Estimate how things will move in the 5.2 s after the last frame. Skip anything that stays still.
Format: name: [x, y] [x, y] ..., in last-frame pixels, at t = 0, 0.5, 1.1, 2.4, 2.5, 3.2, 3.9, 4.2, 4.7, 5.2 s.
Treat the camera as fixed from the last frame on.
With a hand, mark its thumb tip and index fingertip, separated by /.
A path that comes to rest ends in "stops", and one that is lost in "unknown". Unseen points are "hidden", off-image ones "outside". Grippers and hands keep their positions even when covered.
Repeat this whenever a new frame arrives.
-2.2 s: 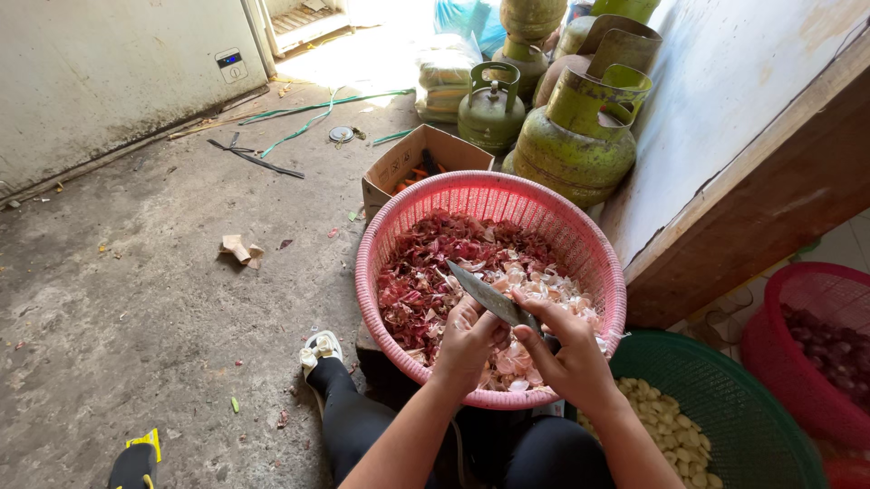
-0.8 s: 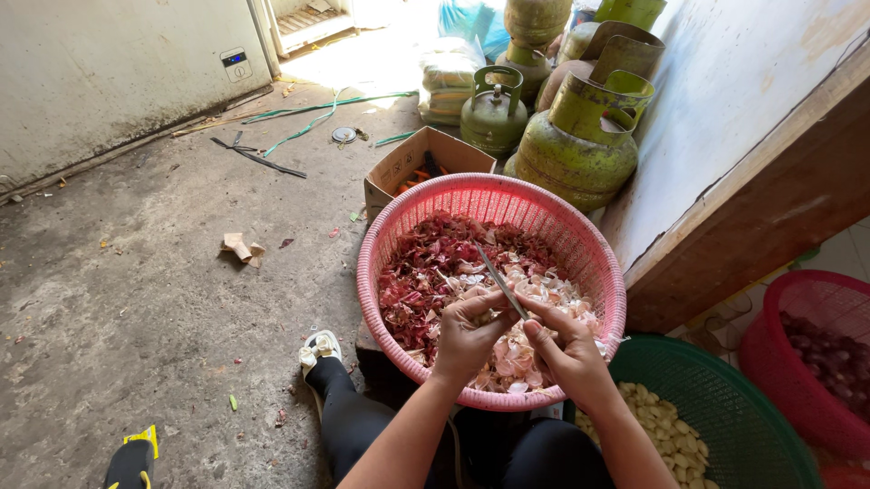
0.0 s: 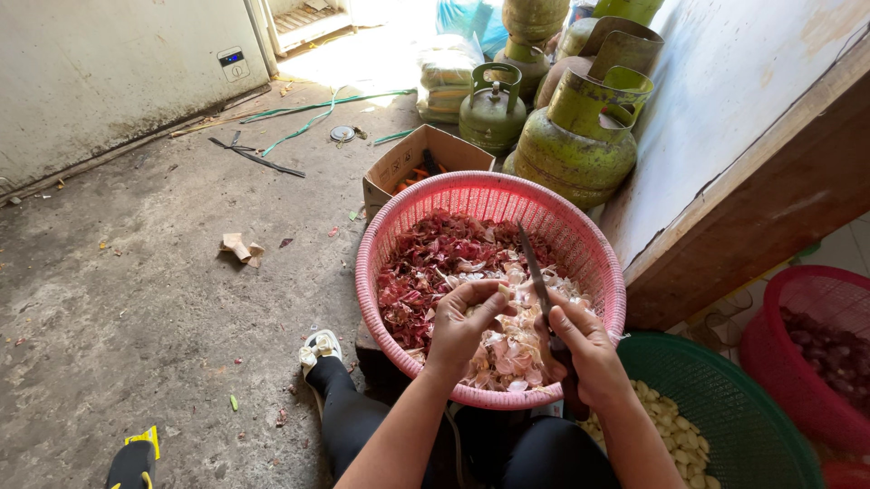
kitchen knife: [544, 299] [532, 310] [548, 303] [561, 330] [552, 321] [579, 310] [515, 319] [509, 320] [518, 314] [531, 325]
garlic clove: hidden hidden hidden hidden hidden [529, 315] [505, 305] [500, 309] [516, 318] [521, 318]
left hand: [500, 296]/[503, 288] [505, 304]/[500, 288] [505, 303]/[508, 293] [533, 330]/[546, 313] [524, 330]/[531, 309] [522, 317]/[525, 317] [505, 312]/[509, 301] [504, 311]/[505, 324] [517, 315]/[520, 317] [523, 318]/[519, 316]
right hand: [558, 313]/[538, 291] [542, 321]/[535, 285] [555, 309]/[539, 291] [542, 370]/[557, 353] [534, 353]/[546, 343] [530, 319]/[534, 315] [523, 341]/[519, 298] [521, 343]/[517, 305] [528, 334]/[521, 316] [545, 334]/[529, 319]

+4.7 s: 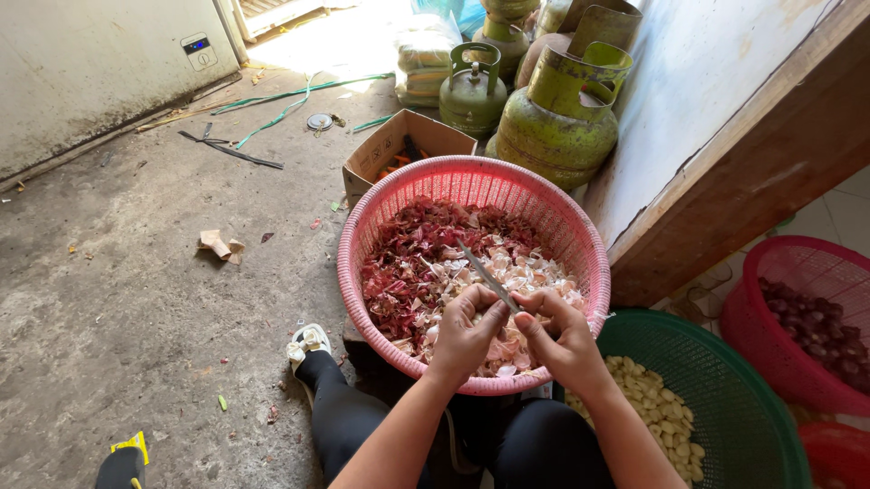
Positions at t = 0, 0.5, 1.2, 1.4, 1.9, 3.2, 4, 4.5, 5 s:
kitchen knife: [508, 300] [522, 311] [515, 308] [512, 302] [526, 298] [700, 333] [514, 280] [473, 250] [495, 249]
garlic clove: hidden hidden hidden hidden hidden [523, 345] [477, 284] [458, 276] [463, 267]
left hand: [508, 302]/[510, 303] [513, 305]/[509, 302] [509, 307]/[509, 287] [509, 304]/[507, 287] [510, 299]/[509, 285] [513, 310]/[539, 318] [463, 289]/[474, 275] [443, 281]/[452, 261] [438, 280]/[460, 261]
right hand: [519, 320]/[512, 302] [537, 320]/[520, 305] [526, 325]/[514, 290] [526, 321]/[512, 292] [540, 314]/[520, 289] [659, 356]/[661, 337] [482, 302]/[488, 279] [456, 292]/[458, 269] [475, 271]/[472, 257]

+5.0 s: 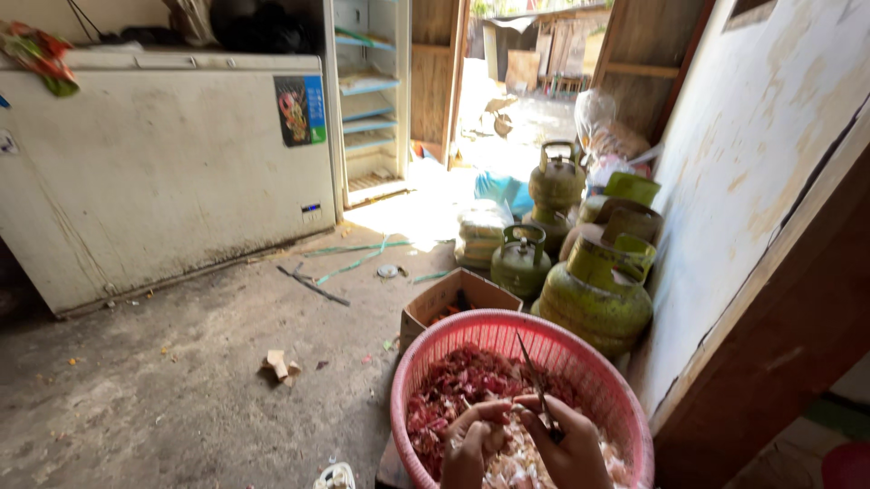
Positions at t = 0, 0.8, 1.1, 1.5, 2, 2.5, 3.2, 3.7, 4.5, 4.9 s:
kitchen knife: [541, 397] [496, 416] [495, 415] [492, 419] [495, 415] [517, 422] [531, 440] [544, 461] [564, 417] [582, 439]
garlic clove: [511, 412] [490, 402] [490, 403] [495, 410] [502, 421] [505, 424] [516, 415] [513, 413] [510, 414] [550, 448]
left hand: [486, 422]/[508, 406] [491, 409]/[496, 400] [489, 412]/[495, 415] [492, 417]/[499, 418] [501, 425]/[506, 429] [493, 413]/[505, 420] [515, 425]/[512, 413] [513, 421]/[511, 409] [509, 419]/[510, 406] [548, 449]/[547, 458]
right hand: [522, 416]/[520, 402] [517, 433]/[506, 389] [514, 435]/[502, 391] [507, 439]/[506, 412] [508, 434]/[513, 432] [529, 429]/[525, 440] [532, 434]/[517, 405] [534, 432]/[517, 413] [552, 433]/[544, 423] [549, 458]/[549, 450]

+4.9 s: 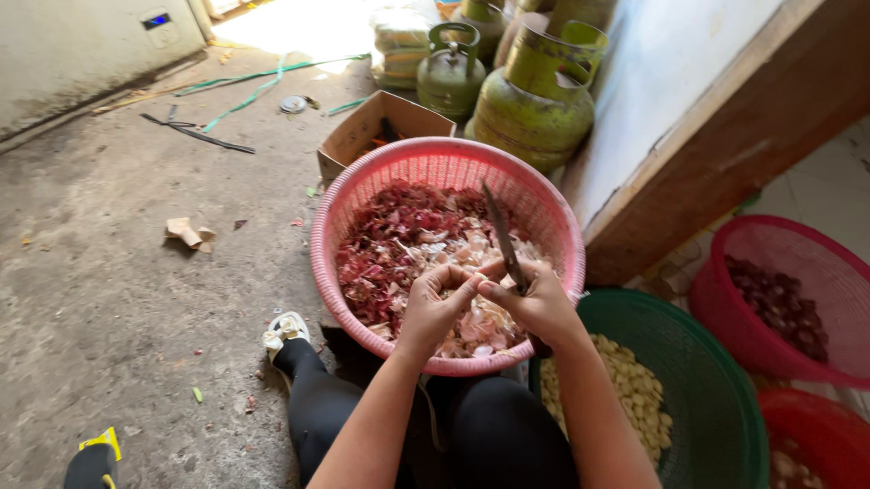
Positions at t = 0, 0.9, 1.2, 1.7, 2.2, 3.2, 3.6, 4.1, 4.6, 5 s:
kitchen knife: [513, 264] [445, 250] [441, 246] [418, 250] [466, 222] [473, 238] [475, 241] [451, 256] [437, 266] [435, 261]
garlic clove: hidden hidden hidden hidden [456, 257] [446, 262] [449, 261] [434, 251] [428, 256] [429, 262]
left hand: [478, 278]/[478, 286] [435, 264]/[449, 254] [431, 262]/[442, 244] [431, 261]/[443, 261] [436, 267]/[449, 245] [447, 271]/[447, 266] [427, 274]/[438, 260] [424, 256]/[430, 243] [422, 258]/[427, 249] [432, 258]/[432, 265]
right hand: [480, 288]/[479, 279] [439, 284]/[446, 264] [434, 281]/[432, 257] [430, 280]/[438, 258] [464, 254]/[454, 252] [456, 263]/[462, 266] [455, 270]/[453, 260] [459, 276]/[448, 237] [445, 286]/[438, 248] [441, 280]/[443, 265]

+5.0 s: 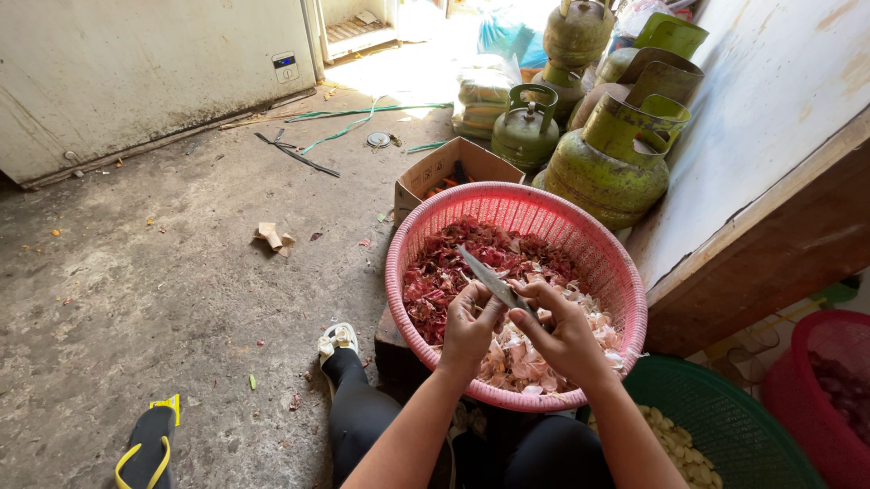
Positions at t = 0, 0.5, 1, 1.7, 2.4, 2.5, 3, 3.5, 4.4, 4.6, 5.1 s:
kitchen knife: [508, 296] [515, 288] [532, 302] [516, 301] [537, 292] [535, 293] [562, 289] [611, 334] [529, 301] [569, 298] [550, 311]
garlic clove: [500, 297] [511, 296] [523, 302] [510, 290] [509, 289] [516, 286] [504, 288] [571, 324] hidden hidden hidden
garlic clove: hidden hidden hidden hidden hidden hidden hidden hidden [512, 341] [541, 312] [527, 303]
left hand: [504, 294]/[503, 301] [512, 296]/[513, 296] [515, 302]/[521, 297] [510, 301]/[510, 279] [500, 291]/[509, 278] [506, 291]/[511, 279] [496, 286]/[504, 278] [546, 321]/[554, 325] [515, 315]/[533, 296] [533, 321]/[538, 311] [526, 314]/[525, 297]
right hand: [512, 315]/[515, 302] [527, 306]/[529, 302] [544, 310]/[539, 309] [525, 318]/[516, 280] [547, 304]/[528, 285] [545, 306]/[526, 287] [557, 302]/[544, 280] [569, 333]/[574, 325] [524, 327]/[529, 320] [547, 309]/[550, 307] [557, 322]/[546, 291]

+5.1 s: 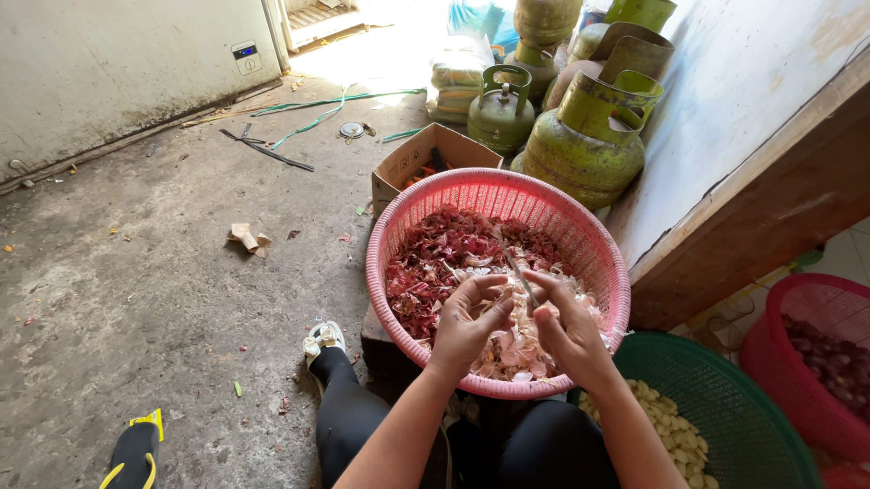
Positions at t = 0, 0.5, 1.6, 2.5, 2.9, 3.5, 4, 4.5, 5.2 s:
kitchen knife: [531, 297] [510, 301] [548, 289] [524, 313] [517, 306] [530, 291] [568, 307] [671, 324] [510, 280]
garlic clove: [508, 291] [501, 297] [516, 295] [510, 293] [506, 286] [507, 285] [518, 300] [641, 339] hidden
left hand: [508, 302]/[506, 285] [502, 298]/[506, 296] [507, 302]/[513, 286] [505, 294]/[507, 287] [504, 292]/[509, 278] [498, 288]/[504, 277] [510, 300]/[513, 297] [518, 332]/[539, 290] [495, 292]/[494, 288]
right hand: [538, 308]/[526, 277] [523, 320]/[511, 292] [560, 291]/[542, 291] [531, 314]/[517, 287] [525, 318]/[517, 277] [544, 302]/[525, 281] [533, 321]/[541, 309] [638, 332]/[650, 308] [506, 304]/[514, 287]

